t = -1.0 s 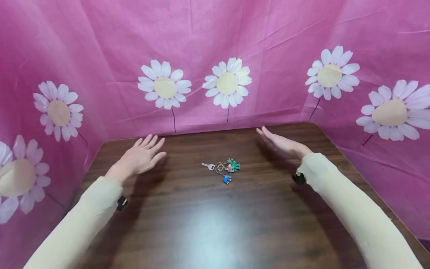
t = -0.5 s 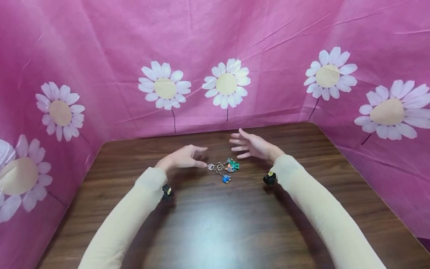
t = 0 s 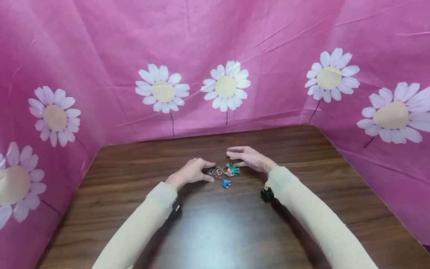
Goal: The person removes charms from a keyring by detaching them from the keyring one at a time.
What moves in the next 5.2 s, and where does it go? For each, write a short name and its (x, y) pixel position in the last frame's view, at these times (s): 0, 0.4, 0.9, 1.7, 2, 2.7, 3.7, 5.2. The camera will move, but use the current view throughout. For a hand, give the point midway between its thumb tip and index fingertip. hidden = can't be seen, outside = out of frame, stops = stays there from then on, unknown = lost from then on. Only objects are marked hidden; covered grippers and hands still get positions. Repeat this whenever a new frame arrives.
keyring with key, figure charm and blue charm: (222, 175) (223, 175) (223, 178) (222, 178) (223, 180) (221, 184) (218, 190) (215, 194)
small green charm with ring: (231, 166) hidden hidden hidden hidden hidden hidden (232, 192)
left hand: (219, 174) (220, 174) (220, 175) (220, 176) (218, 177) (220, 180) (219, 185) (216, 182)
right hand: (231, 153) (226, 165) (225, 176) (225, 177) (225, 178) (229, 184) (228, 189) (225, 183)

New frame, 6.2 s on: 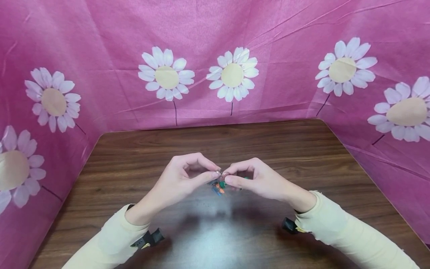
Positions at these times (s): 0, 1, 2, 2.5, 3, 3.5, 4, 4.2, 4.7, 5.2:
keyring with key, figure charm and blue charm: (219, 184) (218, 189) (223, 188) (219, 188) (220, 189) (222, 192) (225, 199) (225, 196) (226, 189) (226, 185)
small green charm with ring: hidden (241, 187) (240, 188) (243, 184) (243, 185) (243, 187) (248, 193) (246, 193) (245, 188) (246, 185)
left hand: (222, 176) (224, 192) (229, 185) (223, 182) (222, 180) (225, 185) (229, 188) (229, 187) (229, 186) (228, 182)
right hand: (228, 183) (230, 180) (229, 176) (230, 174) (231, 179) (228, 181) (231, 189) (231, 189) (231, 180) (231, 177)

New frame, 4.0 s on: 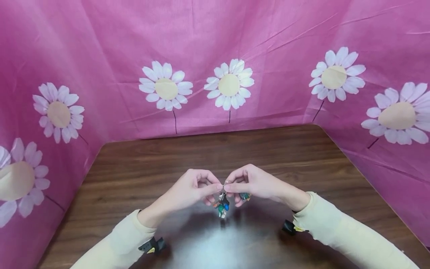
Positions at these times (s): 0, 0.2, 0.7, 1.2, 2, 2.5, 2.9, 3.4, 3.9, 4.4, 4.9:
keyring with key, figure charm and blue charm: (223, 203) (223, 200) (224, 193) (224, 189) (220, 186) (218, 182) (223, 186) (220, 186) (220, 187) (219, 191) (217, 192)
small green charm with ring: (245, 197) (244, 196) (242, 192) (243, 189) (245, 187) (239, 181) (240, 178) (238, 180) (241, 181) (241, 184) (242, 189)
left hand: (226, 192) (227, 191) (227, 191) (226, 186) (225, 182) (220, 176) (222, 178) (222, 178) (222, 181) (222, 185) (223, 185)
right hand: (229, 193) (229, 193) (229, 184) (228, 181) (229, 180) (225, 174) (225, 173) (223, 173) (225, 175) (226, 181) (227, 187)

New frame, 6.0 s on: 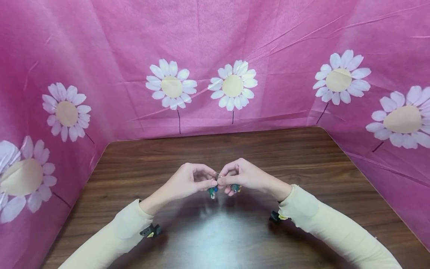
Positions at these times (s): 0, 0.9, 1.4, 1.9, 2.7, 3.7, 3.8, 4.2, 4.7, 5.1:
keyring with key, figure charm and blue charm: (214, 188) (211, 188) (212, 194) (211, 187) (212, 187) (212, 193) (214, 189) (211, 185) (212, 190) (212, 201)
left hand: (221, 182) (216, 183) (218, 189) (218, 179) (218, 181) (219, 188) (219, 182) (218, 176) (219, 185) (220, 196)
right hand: (222, 185) (220, 185) (223, 190) (221, 179) (221, 178) (222, 184) (223, 181) (222, 176) (223, 184) (223, 191)

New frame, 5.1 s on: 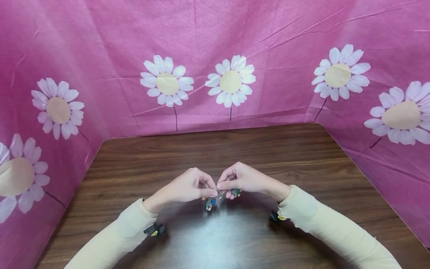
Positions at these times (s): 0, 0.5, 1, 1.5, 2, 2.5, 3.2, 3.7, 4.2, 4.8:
keyring with key, figure charm and blue charm: (212, 201) (213, 197) (213, 194) (203, 196) (200, 199) (200, 199) (201, 199) (200, 199) (203, 190) (213, 181)
small green charm with ring: (236, 193) (238, 190) (238, 181) (252, 173) (253, 173) (250, 169) (250, 168) stops
left hand: (220, 196) (221, 192) (217, 189) (208, 187) (205, 190) (206, 190) (207, 190) (206, 191) (209, 183) (217, 176)
right hand: (223, 191) (224, 189) (227, 178) (245, 165) (254, 163) (257, 160) (254, 161) (254, 160) (253, 158) (223, 178)

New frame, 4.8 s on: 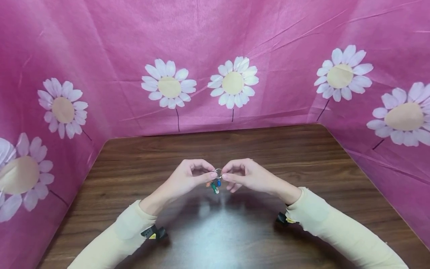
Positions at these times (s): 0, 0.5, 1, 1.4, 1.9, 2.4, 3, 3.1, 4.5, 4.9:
keyring with key, figure charm and blue charm: (216, 182) (217, 188) (218, 191) (218, 191) (216, 188) (214, 181) (214, 181) (216, 181) (222, 184) (224, 185)
left hand: (220, 177) (221, 186) (221, 189) (222, 186) (220, 177) (218, 170) (219, 169) (219, 169) (222, 175) (223, 175)

